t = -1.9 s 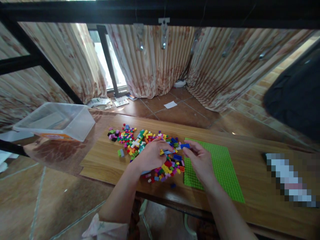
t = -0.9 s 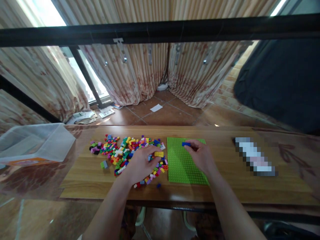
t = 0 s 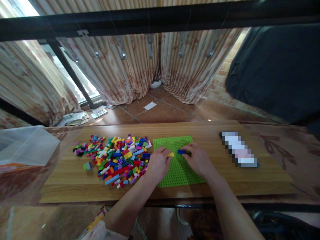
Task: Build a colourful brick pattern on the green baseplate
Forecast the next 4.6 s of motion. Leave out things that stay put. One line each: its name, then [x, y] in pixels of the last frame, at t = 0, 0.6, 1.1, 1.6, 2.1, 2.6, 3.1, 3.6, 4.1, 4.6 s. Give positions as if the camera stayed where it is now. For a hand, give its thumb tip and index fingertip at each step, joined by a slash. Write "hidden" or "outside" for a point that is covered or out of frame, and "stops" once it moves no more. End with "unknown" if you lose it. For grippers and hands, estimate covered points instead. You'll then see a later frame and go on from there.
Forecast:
left hand: [170, 157]/[172, 154] [167, 156]/[170, 153] [167, 154]/[170, 150] [169, 152]/[171, 151] [170, 152]/[172, 153] [169, 152]/[171, 153] [166, 149]/[170, 151] stops
right hand: [184, 154]/[180, 151] [184, 154]/[180, 151] [180, 152]/[175, 149] [178, 150]/[174, 149] [177, 150]/[174, 150] [173, 149]/[172, 149] stops

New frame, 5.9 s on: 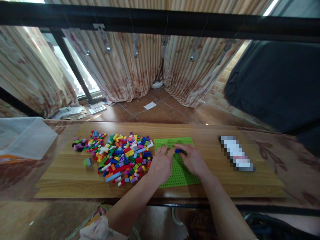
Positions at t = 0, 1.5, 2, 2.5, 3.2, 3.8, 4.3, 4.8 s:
long light blue brick: hidden hidden hidden hidden [139, 152] [148, 148] [156, 143] [168, 154]
left hand: [171, 159]/[176, 150] [172, 162]/[176, 151] [153, 144]/[156, 136] [138, 138]/[140, 131] [124, 134]/[127, 129] [130, 136]/[133, 133] [147, 144]/[151, 140] [168, 163]/[170, 146]
right hand: [181, 153]/[173, 146] [179, 149]/[178, 150] [181, 144]/[180, 142] [171, 153]/[169, 152] [159, 151]/[155, 150] [139, 154]/[137, 153] [157, 148]/[156, 142] [169, 156]/[167, 149]

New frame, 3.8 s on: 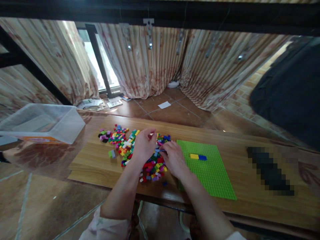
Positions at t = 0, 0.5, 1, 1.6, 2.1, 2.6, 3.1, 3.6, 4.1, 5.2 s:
long light blue brick: [171, 148] [180, 145] [191, 157] [192, 159] [193, 160] [193, 159] [193, 159] [192, 162] [190, 161] [189, 159]
left hand: [155, 134]/[157, 131] [171, 144]/[175, 140] [191, 167]/[194, 149] [190, 166]/[195, 145] [191, 167]/[196, 146] [189, 162]/[192, 142] [189, 164]/[194, 146] [188, 163]/[195, 146] [188, 164]/[195, 144] [182, 149]/[183, 135]
right hand: [160, 152]/[158, 151] [182, 149]/[179, 143] [192, 160]/[190, 152] [201, 154]/[198, 152] [196, 154]/[193, 153] [203, 153]/[199, 151] [201, 153]/[200, 152] [192, 155]/[197, 151] [192, 155]/[197, 151] [214, 144]/[209, 146]

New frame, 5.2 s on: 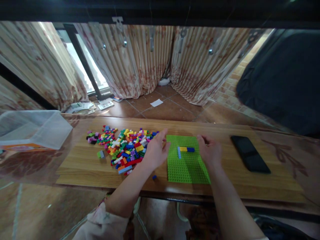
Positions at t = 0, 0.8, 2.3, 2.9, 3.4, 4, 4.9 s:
long red brick: hidden [152, 146] [161, 146] [187, 152] [188, 154] [205, 145] [196, 153]
left hand: [168, 143]/[168, 130] [143, 131]/[142, 122] [146, 132]/[147, 125] [170, 148]/[175, 141] [174, 152]/[179, 145] [173, 153]/[178, 145] [177, 158]/[179, 143]
right hand: [197, 136]/[195, 138] [170, 147]/[168, 146] [162, 149]/[162, 149] [192, 155]/[189, 154] [192, 156]/[191, 157] [207, 149]/[204, 146] [198, 150]/[194, 149]

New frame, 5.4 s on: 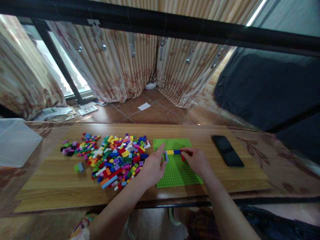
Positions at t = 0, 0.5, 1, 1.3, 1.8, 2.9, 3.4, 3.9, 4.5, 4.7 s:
left hand: [164, 163]/[166, 145] [165, 163]/[166, 145] [165, 163]/[166, 145] [164, 163]/[165, 145] [154, 150]/[155, 137] [126, 139]/[124, 129] [126, 139]/[126, 130] [128, 138]/[127, 130] stops
right hand: [183, 152]/[180, 152] [182, 152]/[180, 152] [184, 152]/[181, 151] [184, 152]/[183, 152] [184, 145]/[182, 146] [137, 163]/[135, 160] stops

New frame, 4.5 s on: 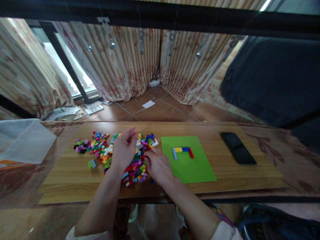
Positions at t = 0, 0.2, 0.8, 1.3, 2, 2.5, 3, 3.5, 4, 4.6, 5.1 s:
dark blue brick: hidden hidden hidden hidden hidden [151, 153] [152, 153] [163, 148] [183, 153] [178, 156] [178, 156]
left hand: [137, 136]/[136, 129] [138, 136]/[137, 129] [140, 136]/[139, 130] [140, 137]/[140, 130] [140, 136]/[140, 130] [133, 134]/[133, 128] [136, 136]/[136, 129] [148, 139]/[151, 133] [169, 152]/[173, 145] [173, 157]/[177, 150] [173, 158]/[177, 150]
right hand: [146, 158]/[143, 158] [146, 158]/[143, 158] [147, 158]/[143, 157] [146, 158]/[143, 157] [149, 155]/[144, 156] [159, 152]/[156, 151] [151, 155]/[149, 155] [166, 150]/[162, 146] [185, 154]/[182, 153] [181, 158]/[178, 155] [181, 160]/[177, 154]

